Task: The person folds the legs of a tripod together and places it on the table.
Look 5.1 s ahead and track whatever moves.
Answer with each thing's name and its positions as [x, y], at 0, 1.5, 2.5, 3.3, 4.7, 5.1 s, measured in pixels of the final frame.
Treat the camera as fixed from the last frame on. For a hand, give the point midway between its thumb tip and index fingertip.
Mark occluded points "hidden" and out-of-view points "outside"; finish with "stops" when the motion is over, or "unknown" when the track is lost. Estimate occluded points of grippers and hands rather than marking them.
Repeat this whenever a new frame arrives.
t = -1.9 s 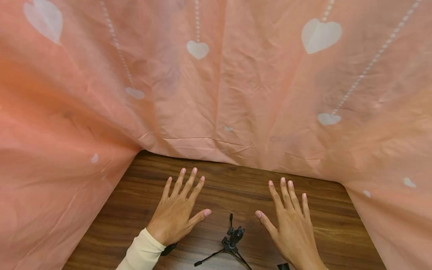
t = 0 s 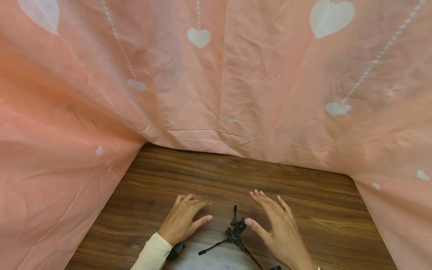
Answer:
black mini tripod: [235, 232] [235, 231] [235, 230] [234, 227] [230, 226] [230, 225]
left hand: [217, 210] [225, 241] [230, 241] [231, 236] [229, 232] [222, 230]
right hand: [251, 207] [241, 223] [243, 222] [241, 220] [235, 220] [238, 222]

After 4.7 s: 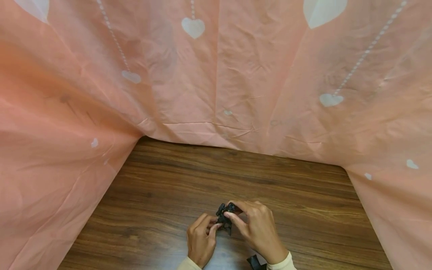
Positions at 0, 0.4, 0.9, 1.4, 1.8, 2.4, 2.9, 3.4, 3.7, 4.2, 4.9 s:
black mini tripod: [225, 216] [225, 215] [225, 217] [226, 216] [226, 214] [226, 214] [225, 212] [218, 212] [217, 210] [219, 211] [221, 211]
left hand: [225, 223] [218, 221] [223, 202] [238, 205] [241, 205] [239, 205] [235, 208] [232, 204] stops
right hand: [231, 210] [233, 212] [236, 226] [234, 229] [234, 229] [234, 228] [241, 225] [241, 226] [240, 226] [238, 226] [233, 228]

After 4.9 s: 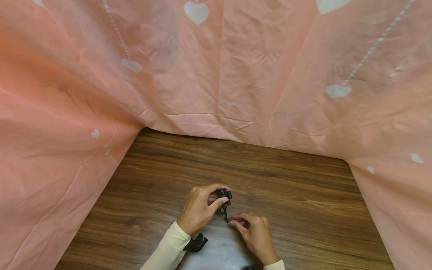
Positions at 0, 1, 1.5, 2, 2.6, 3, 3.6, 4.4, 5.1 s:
left hand: [233, 195] [235, 196] [236, 196] [235, 198] [236, 195] [236, 197] [237, 198] [236, 188] [236, 184]

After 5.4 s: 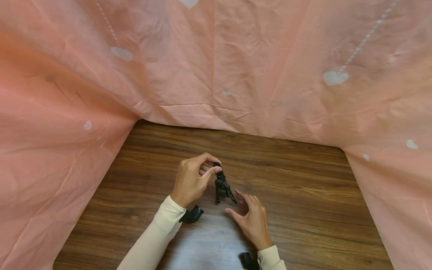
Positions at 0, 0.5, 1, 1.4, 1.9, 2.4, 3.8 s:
black mini tripod: [221, 185] [222, 182] [225, 181] [226, 181] [226, 183] [222, 191] [219, 199]
left hand: [225, 167] [215, 161] [204, 165] [200, 171] [198, 177] [198, 186] [197, 196]
right hand: [234, 200] [233, 195] [245, 192] [253, 188] [256, 188] [248, 196] [244, 205]

